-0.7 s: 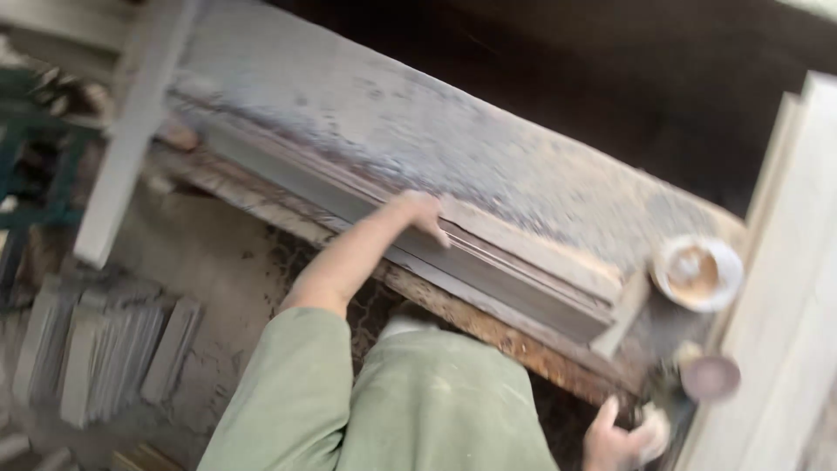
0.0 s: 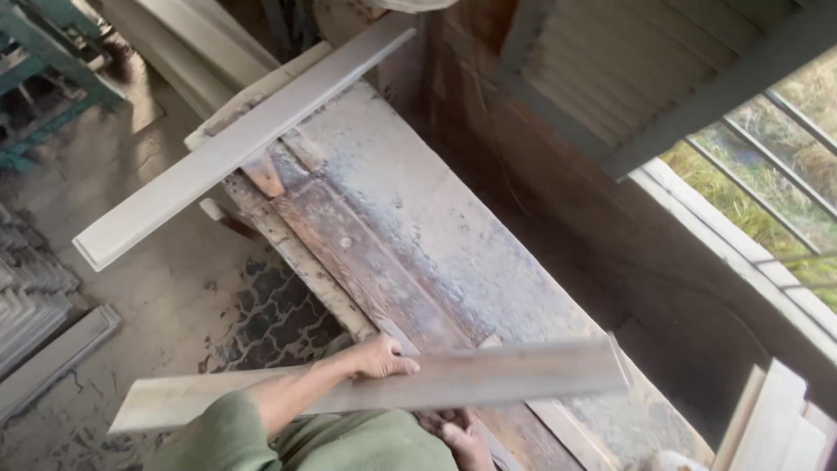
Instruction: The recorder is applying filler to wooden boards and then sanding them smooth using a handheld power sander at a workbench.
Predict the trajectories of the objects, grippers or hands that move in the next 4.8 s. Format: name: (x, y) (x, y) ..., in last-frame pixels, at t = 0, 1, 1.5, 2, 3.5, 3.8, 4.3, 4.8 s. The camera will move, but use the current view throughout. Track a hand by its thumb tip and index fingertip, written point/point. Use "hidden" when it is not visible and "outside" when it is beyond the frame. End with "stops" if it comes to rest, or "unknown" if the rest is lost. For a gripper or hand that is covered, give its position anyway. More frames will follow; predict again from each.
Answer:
long pale wooden board: (373, 383) (233, 137) (325, 92) hidden hidden hidden hidden hidden
long pale wooden board: (774, 429) (774, 429) (774, 429) (774, 429) outside (629, 407) (466, 239) (430, 325)
left hand: (419, 368)/(397, 366) (276, 143)/(273, 123) (333, 118)/(334, 115) (398, 238)/(374, 229) outside/(603, 470) (642, 375)/(641, 321) (508, 309)/(492, 299) (447, 353)/(441, 328)
right hand: (444, 419)/(440, 404) (440, 407)/(441, 406) outside outside outside outside outside outside

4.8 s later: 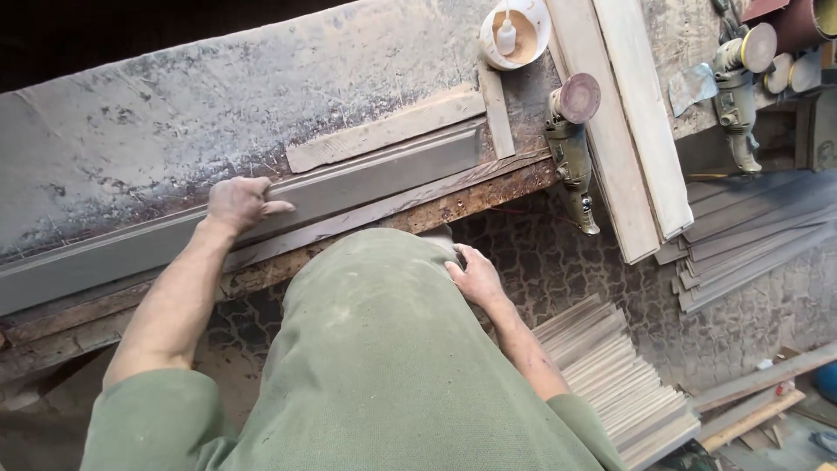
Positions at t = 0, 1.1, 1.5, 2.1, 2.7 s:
long pale wooden board: (235, 220) (325, 177) stops
small white glue bottle: (506, 35) (506, 35) (511, 26) (483, 183) (417, 207)
left hand: (288, 207)/(262, 199) (450, 197)/(434, 187) (456, 193)/(442, 183) (497, 176)/(486, 170) (434, 202)/(422, 196)
right hand: (448, 268)/(454, 247) (538, 51)/(542, 36) (515, 1)/(518, 14) (515, 54)/(516, 55) (510, 73)/(514, 83)

